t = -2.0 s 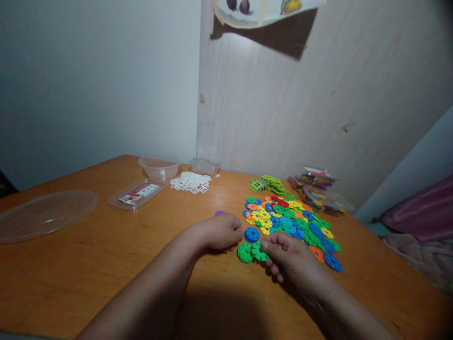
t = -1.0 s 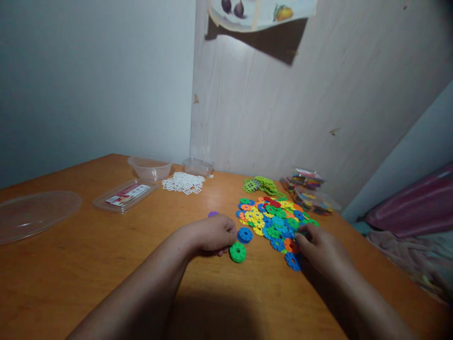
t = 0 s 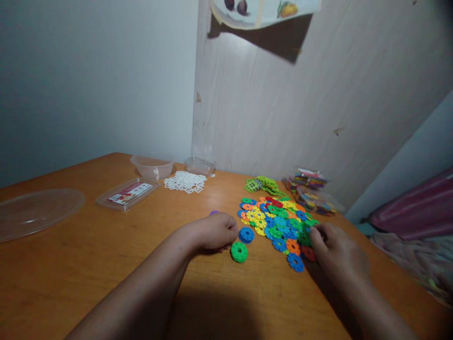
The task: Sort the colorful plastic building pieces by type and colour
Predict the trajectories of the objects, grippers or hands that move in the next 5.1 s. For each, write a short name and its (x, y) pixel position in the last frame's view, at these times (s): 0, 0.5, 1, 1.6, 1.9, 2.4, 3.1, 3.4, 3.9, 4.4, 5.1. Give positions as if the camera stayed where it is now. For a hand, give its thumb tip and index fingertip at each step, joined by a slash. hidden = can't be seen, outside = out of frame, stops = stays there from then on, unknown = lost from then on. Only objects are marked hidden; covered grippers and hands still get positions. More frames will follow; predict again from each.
green snowflake disc: (305, 234) (244, 250) (240, 251) (240, 251) (240, 251) (240, 251) (240, 251) (240, 251) hidden hidden hidden
green snowflake disc: hidden hidden hidden hidden hidden (280, 229) (276, 226) (251, 246) (240, 251) stops
green snowflake disc: hidden hidden hidden hidden hidden hidden hidden hidden (269, 231) (272, 230) (255, 242)
right hand: (310, 231)/(310, 237) (250, 243)/(253, 255) (258, 243)/(261, 250) (287, 233)/(282, 226) (278, 236)/(275, 230) (279, 233)/(279, 234) (282, 221)/(282, 228) (255, 237)/(258, 246) (271, 227)/(272, 231) (272, 234)/(277, 233) (263, 233)/(267, 245)

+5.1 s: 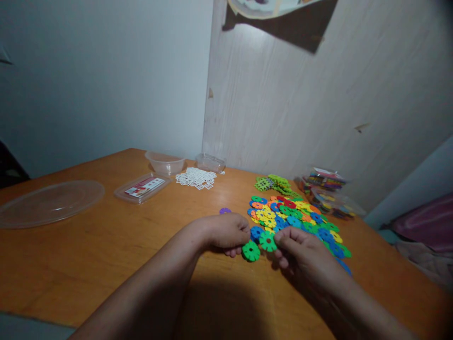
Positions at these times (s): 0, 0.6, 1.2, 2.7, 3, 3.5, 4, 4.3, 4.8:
green snowflake disc: (268, 242) (251, 248) stops
light blue snowflake disc: (294, 222) (293, 221) (293, 221) (258, 232) (258, 232) (258, 232) hidden hidden hidden
light blue snowflake disc: hidden hidden (280, 231) (280, 231) (279, 231) (285, 221) (258, 230) stops
left hand: (252, 246)/(244, 252) (253, 241)/(245, 251) (244, 235)/(244, 235) (246, 231)/(250, 234) (245, 234)/(250, 236) (247, 235)/(251, 236) (248, 234)/(252, 239) (247, 227)/(248, 228) (231, 198)/(230, 201)
right hand: (276, 233)/(280, 245) (281, 230)/(284, 234) (290, 223)/(298, 221) (283, 235)/(286, 234) (280, 236)/(286, 237) (290, 225)/(295, 232) (268, 230)/(276, 240) (290, 227)/(302, 237) (291, 249)/(301, 248)

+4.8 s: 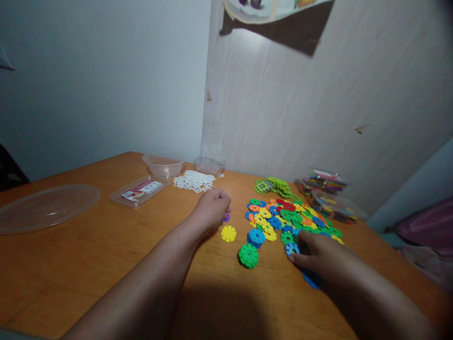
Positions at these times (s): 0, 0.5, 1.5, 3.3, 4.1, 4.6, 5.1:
blue snowflake disc: (292, 249) (270, 232) (256, 236) stops
green snowflake disc: (287, 238) (287, 238) (287, 238) hidden (248, 255) stops
left hand: (229, 202)/(228, 204) (231, 242)/(235, 229) (226, 241)/(232, 233) (238, 254)/(238, 254) (235, 276)/(241, 268) (238, 278)/(244, 272) (230, 272)/(239, 264)
right hand: (291, 255)/(302, 253) (275, 227)/(279, 239) (293, 247)/(289, 238) unknown

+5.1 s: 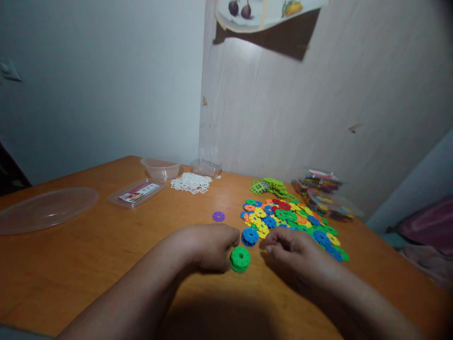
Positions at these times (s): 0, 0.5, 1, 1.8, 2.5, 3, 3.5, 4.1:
green snowflake disc: hidden hidden (302, 229) (265, 259) stops
blue snowflake disc: (305, 275) (305, 275) (305, 275) (305, 275) (302, 268) (252, 233) (250, 234) (248, 234)
left hand: (222, 269)/(231, 262) (221, 220)/(221, 216) (215, 209)/(215, 207) (221, 215)/(219, 213) (216, 211)/(218, 210) (242, 236)/(243, 232) (247, 244)/(242, 243) (236, 219)/(236, 219)
right hand: (271, 249)/(272, 253) (304, 235)/(303, 227) (302, 232)/(309, 233) (305, 252)/(311, 251) (299, 267)/(314, 272) (256, 229)/(264, 239) (255, 233)/(258, 240) (297, 232)/(302, 231)

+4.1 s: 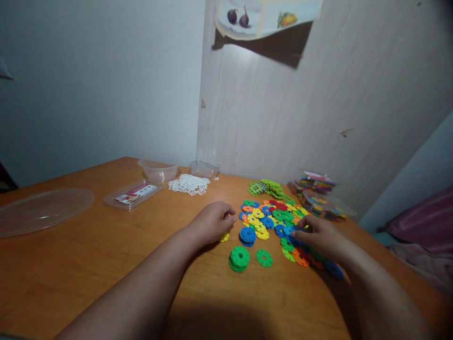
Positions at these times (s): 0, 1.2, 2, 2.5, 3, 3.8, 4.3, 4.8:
blue snowflake disc: hidden (299, 226) (248, 234) (248, 234) (248, 234) hidden hidden hidden
light blue snowflake disc: (281, 230) (281, 230) (280, 230) (280, 229) (271, 221) (249, 234) stops
left hand: (235, 220)/(235, 220) (229, 215)/(228, 218) (237, 231)/(238, 234) (234, 231)/(235, 236) (235, 235)/(239, 234) (247, 244)/(242, 241) (245, 240)/(239, 240) (235, 236)/(240, 237)
right hand: (294, 232)/(299, 232) (298, 224)/(303, 236) (265, 224)/(270, 230) (278, 233)/(286, 229) (275, 220)/(278, 232) (257, 230)/(259, 236) (283, 219)/(288, 223) (289, 240)/(292, 238)

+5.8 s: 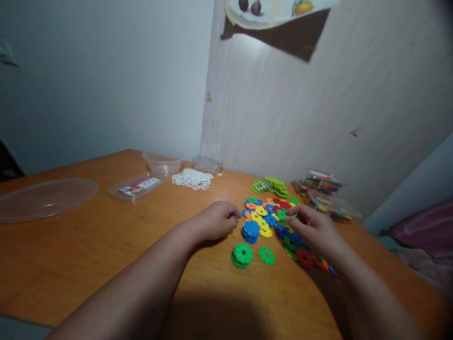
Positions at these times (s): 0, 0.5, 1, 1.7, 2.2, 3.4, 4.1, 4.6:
light blue snowflake disc: hidden hidden (307, 235) (262, 223) (251, 228) (252, 227) (252, 227) hidden
blue snowflake disc: hidden hidden hidden hidden hidden hidden (289, 217) (253, 228)
left hand: (232, 225)/(237, 228) (231, 224)/(238, 223) (232, 221)/(237, 221) (242, 233)/(241, 232) (249, 238)/(245, 237) (239, 231)/(243, 234) (243, 233)/(243, 236) (249, 238)/(244, 236)
right hand: (287, 220)/(285, 219) (300, 244)/(298, 236) (305, 242)/(309, 237) (267, 218)/(271, 226) (259, 222)/(263, 228) (292, 227)/(294, 237) (293, 212)/(292, 220) (261, 217)/(264, 226)

